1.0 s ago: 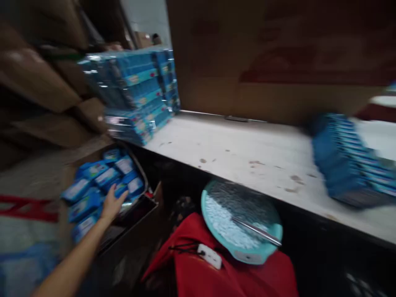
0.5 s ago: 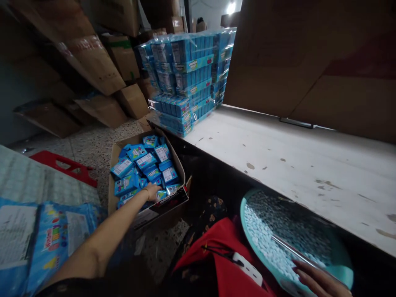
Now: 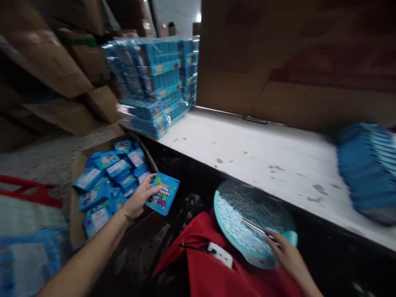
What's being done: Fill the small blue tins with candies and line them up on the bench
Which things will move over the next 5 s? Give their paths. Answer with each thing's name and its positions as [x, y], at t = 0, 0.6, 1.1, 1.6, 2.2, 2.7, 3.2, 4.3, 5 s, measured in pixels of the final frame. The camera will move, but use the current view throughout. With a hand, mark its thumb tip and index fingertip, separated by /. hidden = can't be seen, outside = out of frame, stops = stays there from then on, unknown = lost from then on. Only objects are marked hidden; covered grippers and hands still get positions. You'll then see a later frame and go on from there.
small blue candy tin: [163, 194] [233, 218] [224, 206] [226, 202] [233, 195] [244, 205] [229, 196] [237, 199] [229, 192]
narrow metal scoop: [260, 231] [282, 234] [269, 226] [256, 217] [262, 210] [266, 209] hidden [279, 217] [254, 209]
left hand: [163, 187]/[161, 175] [239, 224]/[236, 211] [229, 203]/[224, 197] [229, 197]/[226, 193] [236, 202]/[232, 193] [243, 210]/[244, 200] [233, 201]/[228, 192] [236, 204]/[236, 194] [232, 199]/[228, 189]
right hand: [267, 239]/[261, 232] [251, 235]/[247, 220] [286, 236]/[280, 236] [262, 223]/[255, 221] [276, 221]/[266, 215] [275, 212]/[269, 211] unknown

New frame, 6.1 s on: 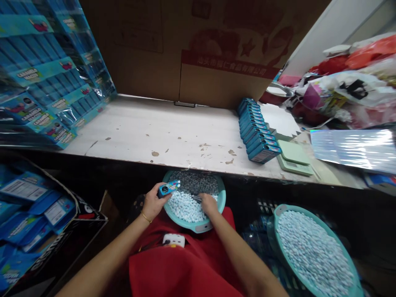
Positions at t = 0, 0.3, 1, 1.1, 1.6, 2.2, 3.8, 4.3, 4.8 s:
small blue candy tin: [168, 189] [164, 188] [181, 191] [178, 191] [163, 190] [177, 191] [183, 146] stops
small blue candy tin: hidden hidden hidden hidden hidden hidden hidden [70, 231] [69, 206]
narrow metal scoop: [196, 198] [186, 194] [188, 189] [190, 190] [193, 200] [190, 191] hidden hidden hidden
left hand: [171, 194]/[168, 185] [167, 193]/[163, 185] [179, 197]/[179, 186] [178, 196]/[177, 186] [166, 195]/[162, 187] [178, 196]/[176, 186] [152, 158]/[144, 144] unknown
right hand: [206, 199]/[200, 198] [198, 197]/[193, 194] [199, 191]/[195, 193] [207, 190]/[201, 192] [197, 198]/[192, 197] [207, 192]/[198, 193] unknown

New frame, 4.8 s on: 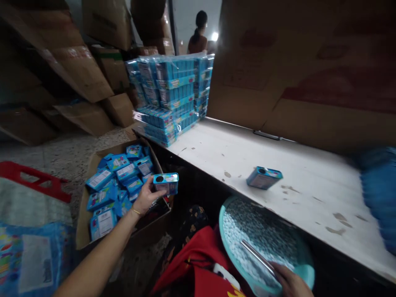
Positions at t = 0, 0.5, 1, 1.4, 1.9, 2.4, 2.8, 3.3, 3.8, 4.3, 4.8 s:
small blue candy tin: [165, 184] [212, 210] [224, 213] [238, 219] [230, 214] [225, 207] [237, 218] [240, 220] [228, 208] [235, 213] [239, 219]
narrow metal scoop: hidden [267, 246] [263, 230] [270, 231] [283, 254] [257, 233] [269, 229] [276, 235] [256, 242] [272, 230] [269, 227]
left hand: [166, 191]/[162, 179] [220, 217]/[216, 203] [232, 218]/[230, 206] [243, 226]/[249, 216] [235, 219]/[235, 208] [231, 213]/[229, 202] [242, 224]/[247, 214] [242, 226]/[248, 216] [233, 214]/[231, 203] [238, 218]/[238, 207] [239, 224]/[245, 214]

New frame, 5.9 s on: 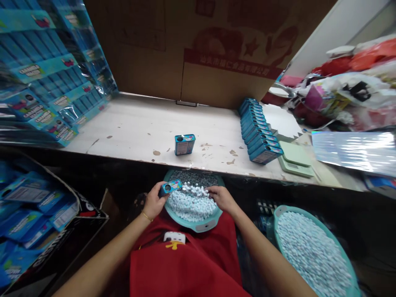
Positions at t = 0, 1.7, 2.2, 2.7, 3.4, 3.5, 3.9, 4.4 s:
small blue candy tin: [171, 188] [196, 141] stops
small blue candy tin: hidden hidden outside [5, 245] [179, 207] [179, 210] [177, 204] [161, 197]
narrow metal scoop: [197, 191] hidden hidden hidden [184, 190] [180, 192] [203, 183] hidden
left hand: [168, 194]/[167, 184] [183, 152]/[170, 135] outside outside [179, 208]/[175, 191] [181, 213]/[177, 192] [174, 209]/[174, 198] [158, 202]/[156, 193]

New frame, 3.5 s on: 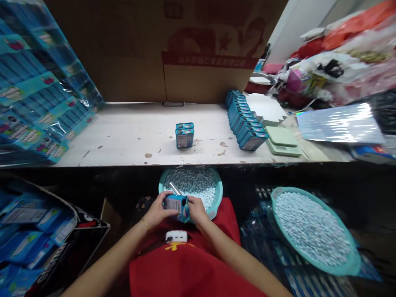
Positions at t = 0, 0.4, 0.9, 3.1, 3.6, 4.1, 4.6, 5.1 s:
small blue candy tin: [176, 207] [174, 201] [157, 197] [162, 188] [166, 187] [172, 188] [161, 188] [167, 188]
narrow metal scoop: [176, 190] [197, 178] hidden hidden [189, 183] [184, 183] [190, 194] [186, 184]
left hand: [177, 209]/[173, 190] [170, 206]/[170, 196] [154, 202]/[152, 194] [162, 194]/[159, 185] [165, 193]/[162, 183] [168, 195]/[169, 185] [160, 194]/[156, 186] [166, 194]/[164, 184]
right hand: [185, 202]/[178, 200] [206, 187]/[200, 181] unknown

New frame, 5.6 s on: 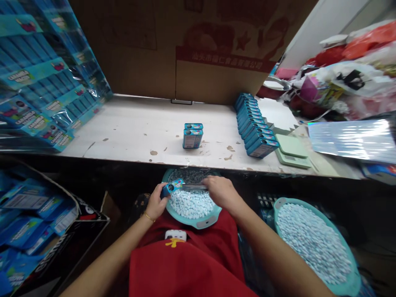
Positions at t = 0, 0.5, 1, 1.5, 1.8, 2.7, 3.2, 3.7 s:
small blue candy tin: [173, 187] [163, 187] [172, 188] [168, 189] [165, 189] [174, 192] [172, 191] [191, 156]
narrow metal scoop: [194, 187] [188, 196] [187, 188] [205, 187] [188, 193] [185, 191] [207, 192] [213, 196]
left hand: [168, 195]/[169, 186] [163, 193]/[159, 184] [170, 195]/[171, 185] [166, 196]/[165, 186] [162, 196]/[160, 187] [171, 199]/[172, 188] [167, 200]/[168, 187] [184, 164]/[184, 154]
right hand: [212, 187]/[206, 190] [196, 196]/[191, 194] [203, 187]/[197, 190] [219, 188]/[211, 189] [193, 194]/[189, 194] [197, 190]/[195, 194] [221, 194]/[214, 193] [226, 201]/[219, 198]

